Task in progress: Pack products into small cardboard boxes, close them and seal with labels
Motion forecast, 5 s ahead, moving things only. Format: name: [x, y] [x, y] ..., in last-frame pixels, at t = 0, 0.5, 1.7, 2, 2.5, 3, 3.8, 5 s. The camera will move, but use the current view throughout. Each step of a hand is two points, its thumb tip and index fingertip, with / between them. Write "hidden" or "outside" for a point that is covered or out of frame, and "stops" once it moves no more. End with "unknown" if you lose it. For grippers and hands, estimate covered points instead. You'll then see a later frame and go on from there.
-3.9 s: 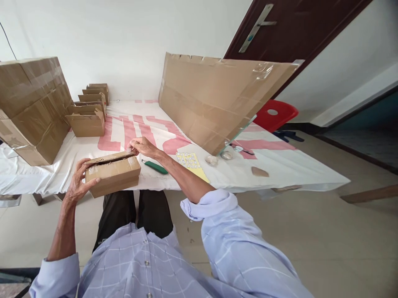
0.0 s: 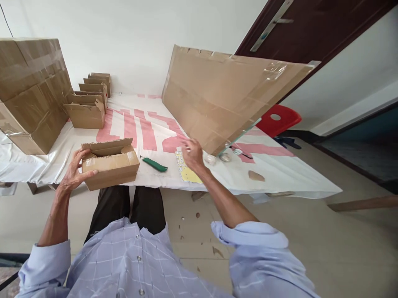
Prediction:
left hand: [98, 169]/[92, 152] [98, 170]/[93, 154] [99, 171]/[94, 154] [99, 171]/[94, 154] [100, 171]/[94, 154] [99, 171]/[94, 155] [99, 170]/[95, 155] [96, 182]/[93, 153]
right hand: [182, 147]/[176, 145] [133, 155]/[126, 155] [132, 152]/[131, 157] [132, 152]/[130, 159] [133, 152]/[132, 158] [133, 153]/[134, 157] [132, 152]/[128, 156] [126, 181]/[128, 185]

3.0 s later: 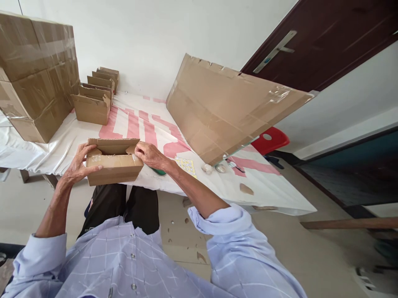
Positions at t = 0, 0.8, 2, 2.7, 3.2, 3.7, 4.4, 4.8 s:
left hand: [103, 165]/[98, 148] [104, 164]/[99, 149] [98, 176]/[97, 146] [92, 180]/[88, 145] [101, 183]/[91, 149] stops
right hand: [138, 151]/[138, 155] [137, 151]/[132, 154] [127, 178]/[129, 183] [121, 165]/[119, 164] [137, 157]/[138, 158] [127, 167]/[124, 162] [128, 170]/[123, 165] [128, 170]/[123, 165]

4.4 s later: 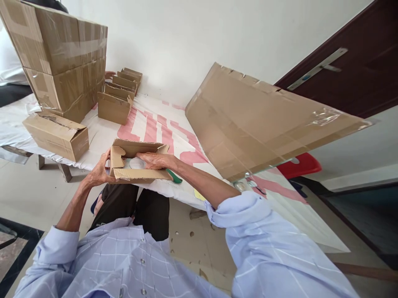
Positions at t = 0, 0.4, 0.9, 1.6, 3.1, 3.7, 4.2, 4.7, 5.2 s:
small brown cardboard box: [138, 163] [138, 163] [140, 162] [135, 152] [147, 135] stops
pink pack of wet wipes: [136, 164] [136, 164] [139, 162] [162, 137] [162, 168] [177, 156] [184, 139] [171, 139] [167, 141]
left hand: [120, 181]/[114, 146] [121, 181]/[114, 146] [121, 180]/[115, 145] [122, 163]/[117, 135] [147, 159]/[140, 156] [156, 142]/[151, 145] [159, 117]/[157, 130] [153, 120]/[150, 136] [150, 122]/[148, 137]
right hand: [145, 170]/[140, 164] [145, 171]/[140, 165] [142, 171]/[137, 161] [168, 146]/[160, 128] unknown

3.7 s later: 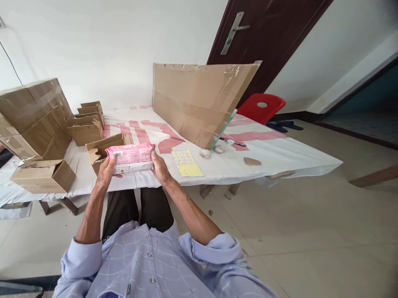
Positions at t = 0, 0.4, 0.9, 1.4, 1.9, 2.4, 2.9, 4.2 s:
pink pack of wet wipes: [131, 158] [127, 144] [126, 147] [126, 148] [126, 146] [128, 135] [137, 176] [145, 129]
left hand: [115, 154]/[120, 156] [108, 136]/[118, 144] [111, 138]/[118, 149] [110, 140]/[118, 150] [110, 138]/[117, 149] [102, 128]/[116, 132] [127, 177]/[125, 169] [104, 168]/[95, 149]

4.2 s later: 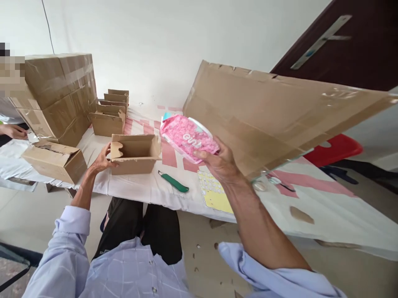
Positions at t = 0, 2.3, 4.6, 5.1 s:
small brown cardboard box: [135, 154] [103, 145] hidden [100, 123]
pink pack of wet wipes: [188, 137] [120, 120] stops
right hand: [191, 151]/[194, 134] [123, 152]/[120, 145] [175, 181]/[173, 177] [174, 181]/[172, 178]

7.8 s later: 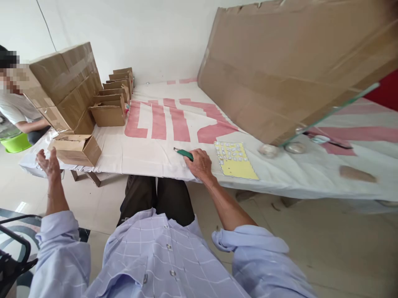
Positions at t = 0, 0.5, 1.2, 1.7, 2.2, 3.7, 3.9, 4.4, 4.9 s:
small brown cardboard box: [76, 150] [101, 150] [136, 151] [143, 154] [145, 155] [145, 155] [146, 156] [149, 156] [153, 153]
right hand: [186, 157]/[186, 156] [186, 156]/[186, 155] [186, 155]/[185, 154] [186, 157]/[186, 156] [186, 157]/[187, 157] [186, 156]/[186, 154] [183, 151]/[182, 149] [161, 164]/[156, 161] [117, 220]/[114, 196]

